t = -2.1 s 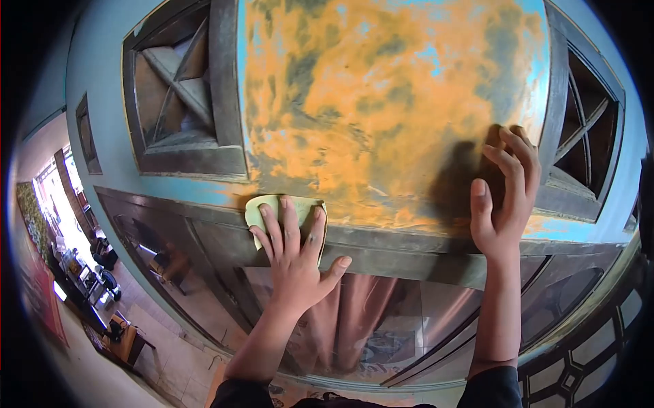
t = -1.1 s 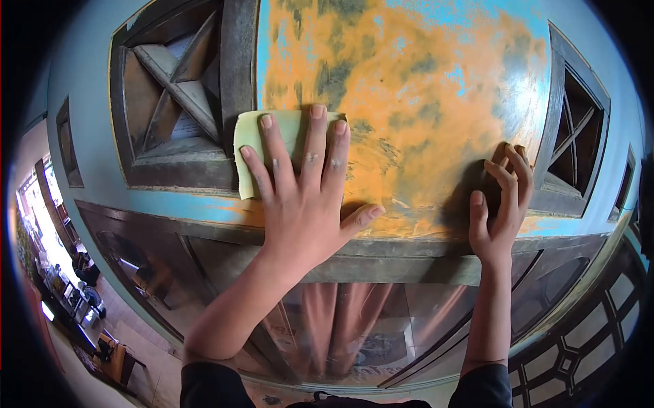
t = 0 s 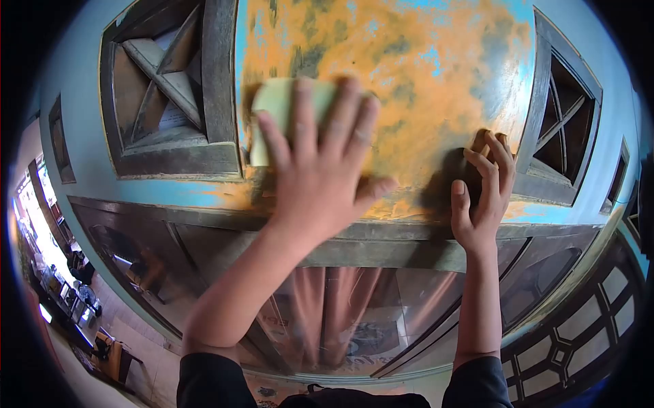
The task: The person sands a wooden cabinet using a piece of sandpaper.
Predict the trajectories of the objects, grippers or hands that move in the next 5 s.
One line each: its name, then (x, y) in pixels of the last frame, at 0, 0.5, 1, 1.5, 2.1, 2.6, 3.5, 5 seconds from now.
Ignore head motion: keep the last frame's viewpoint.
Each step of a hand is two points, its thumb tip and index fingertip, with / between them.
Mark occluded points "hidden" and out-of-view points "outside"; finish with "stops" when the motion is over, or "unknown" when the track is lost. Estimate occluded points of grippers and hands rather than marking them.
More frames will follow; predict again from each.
yellow-green sandpaper sheet: (305, 120) (406, 188) (332, 163) (336, 168) (326, 105) (318, 116) (456, 49) (386, 112)
left hand: (394, 186)/(375, 112) (383, 233)/(394, 228) (315, 228)/(318, 227) (306, 217)/(314, 214) (291, 222)/(288, 166) (275, 209)/(251, 140) (338, 61)/outside (292, 43)/outside
right hand: (458, 178)/(470, 153) (440, 270)/(440, 214) (332, 233)/(309, 184) (329, 174)/(295, 146) (327, 118)/(296, 63) (318, 128)/(285, 77) (388, 80)/(399, 18) (302, 162)/(322, 86)

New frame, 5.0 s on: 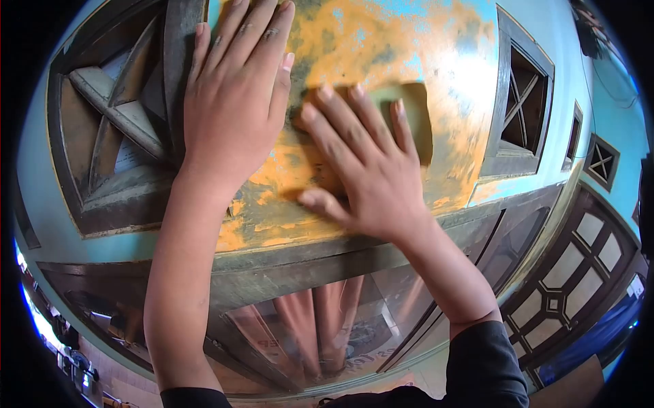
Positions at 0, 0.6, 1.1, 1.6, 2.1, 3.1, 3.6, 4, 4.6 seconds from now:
yellow-green sandpaper sheet: (383, 124) (421, 82) (403, 135) (473, 97) (491, 60) (503, 22) (485, 12) (460, 13) (451, 14)
left hand: (277, 56)/(276, 3) (282, 53)/(282, 3) (286, 60)/(295, 9) (345, 137)/(347, 64) (352, 12)/outside outside outside outside (336, 4)/outside
right hand: (299, 188)/(311, 103) (323, 131)/(353, 45) (332, 198)/(340, 111) (396, 130)/(413, 59) (412, 75)/(437, 12) outside outside (372, 17)/outside (369, 3)/outside

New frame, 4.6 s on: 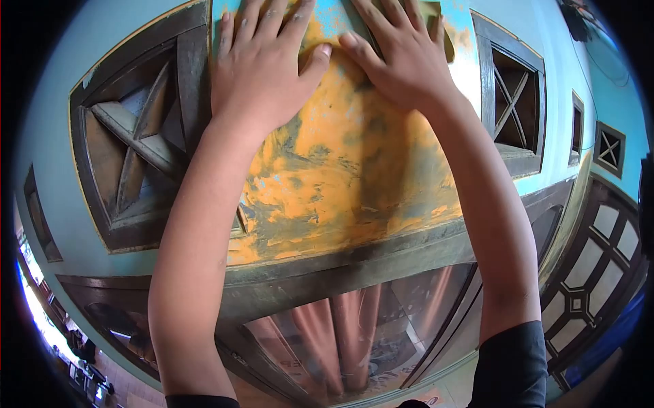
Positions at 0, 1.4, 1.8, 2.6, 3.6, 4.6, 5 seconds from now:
yellow-green sandpaper sheet: (419, 33) (394, 57) (409, 22) (417, 118) (406, 177) (462, 206) (462, 205)
left hand: (315, 44)/outside (292, 62)/(273, 14) (295, 63)/(275, 15) (307, 111)/(300, 57) (321, 203)/(308, 151) (318, 254)/(299, 209) (332, 253)/(310, 208)
right hand: (344, 38)/outside (327, 96)/(332, 32) (343, 28)/outside (354, 169)/(362, 101) (349, 227)/(355, 168) (403, 219)/(428, 175) (398, 220)/(426, 176)

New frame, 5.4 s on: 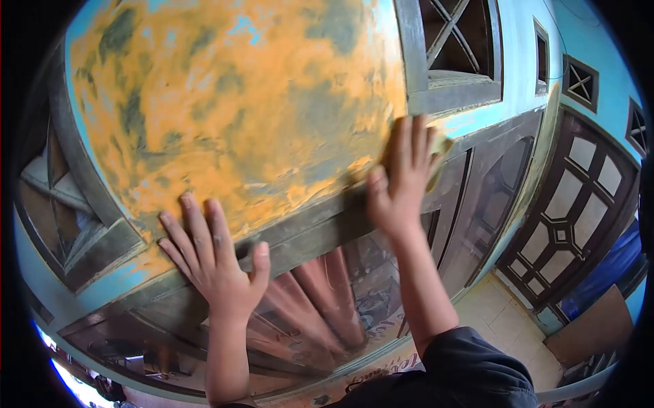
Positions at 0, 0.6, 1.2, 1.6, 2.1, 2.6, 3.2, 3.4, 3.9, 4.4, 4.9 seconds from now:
yellow-green sandpaper sheet: (424, 158) (458, 154) (466, 142) (431, 157) (428, 165) (430, 165) (423, 151) (430, 142) (423, 121) (419, 139) (422, 110)
left hand: (258, 240)/(210, 197) (355, 224)/(325, 175) (363, 219)/(331, 173) (373, 213)/(341, 163) (378, 216)/(347, 169) (377, 207)/(346, 155) (368, 192)/(351, 144) (357, 196)/(338, 146) (317, 172)/(294, 113) (256, 171)/(223, 114) (264, 181)/(226, 124)
right hand: (357, 174)/(392, 122) (403, 169)/(431, 127) (415, 163)/(438, 121) (394, 197)/(408, 144) (389, 200)/(402, 149) (388, 199)/(407, 146) (381, 190)/(387, 134) (389, 175)/(395, 121) (379, 156)/(389, 98) (372, 172)/(379, 115) (368, 159)/(376, 95)

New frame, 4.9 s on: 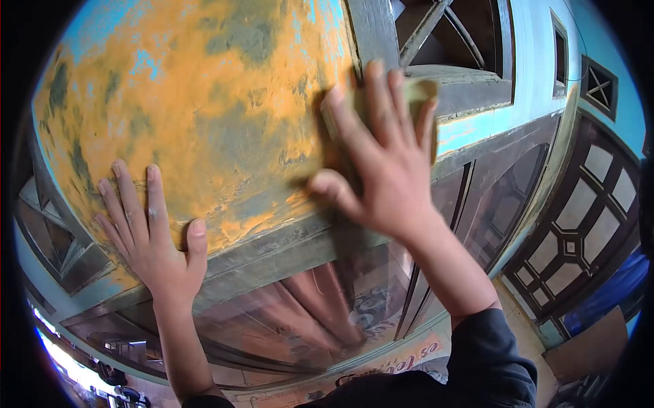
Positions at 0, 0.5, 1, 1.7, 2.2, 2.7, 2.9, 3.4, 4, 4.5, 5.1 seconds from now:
yellow-green sandpaper sheet: (386, 124) (350, 158) (272, 229) (232, 197) (240, 223) (240, 199) (249, 238) (215, 231) (191, 251) (178, 262) (160, 248)
left hand: (196, 218)/(151, 163) (200, 252)/(157, 210) (183, 285)/(151, 254) (185, 295)/(159, 260) (186, 301)/(164, 264) (188, 300)/(173, 267) (188, 302)/(170, 267) (182, 303)/(161, 269) (134, 297)/(115, 270) (138, 299)/(116, 274) (139, 301)/(116, 276)
right hand: (309, 191)/(322, 108) (287, 221)/(294, 142) (243, 258)/(231, 211) (195, 260)/(186, 208) (201, 273)/(196, 220) (205, 258)/(201, 204) (214, 278)/(208, 230) (196, 277)/(182, 231) (180, 285)/(165, 243) (169, 292)/(150, 252) (160, 293)/(140, 253)

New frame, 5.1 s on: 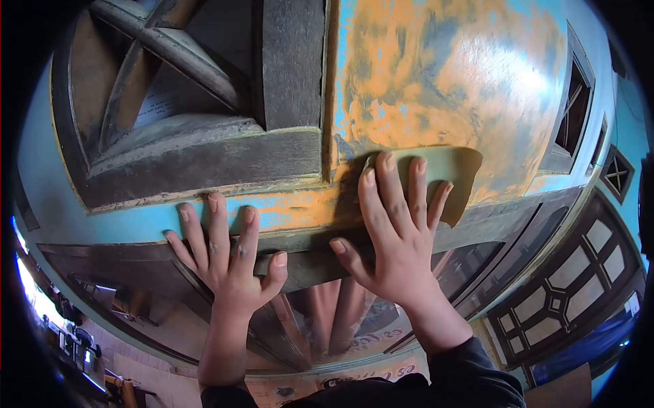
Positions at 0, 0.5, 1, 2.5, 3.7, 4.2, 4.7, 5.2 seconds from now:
yellow-green sandpaper sheet: (427, 186) (406, 196) (402, 164) (528, 175) (512, 155) (512, 140) (505, 118) (505, 86)
right hand: (338, 245)/(357, 182) (326, 252)/(333, 192) (322, 235)/(330, 164) (476, 203)/(502, 157) (481, 220)/(474, 174) (503, 180)/(498, 161) (520, 151)/(521, 138) (520, 161)/(527, 148)

